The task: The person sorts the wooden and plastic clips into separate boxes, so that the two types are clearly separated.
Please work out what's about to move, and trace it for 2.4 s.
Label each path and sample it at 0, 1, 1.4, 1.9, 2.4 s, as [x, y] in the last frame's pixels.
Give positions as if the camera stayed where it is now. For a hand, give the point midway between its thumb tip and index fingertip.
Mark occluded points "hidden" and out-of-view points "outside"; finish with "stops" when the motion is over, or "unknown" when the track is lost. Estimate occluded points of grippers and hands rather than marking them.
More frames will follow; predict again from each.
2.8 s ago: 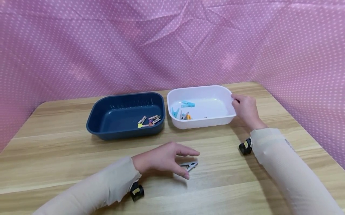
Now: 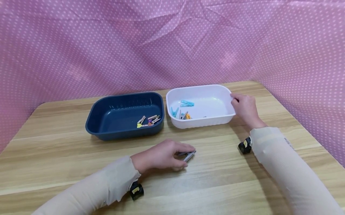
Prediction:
gray plastic clothespin: [188, 156] [184, 125] [181, 117] [180, 108] [181, 101]
left hand: [189, 156] [185, 128] [182, 119] [182, 108] [184, 101]

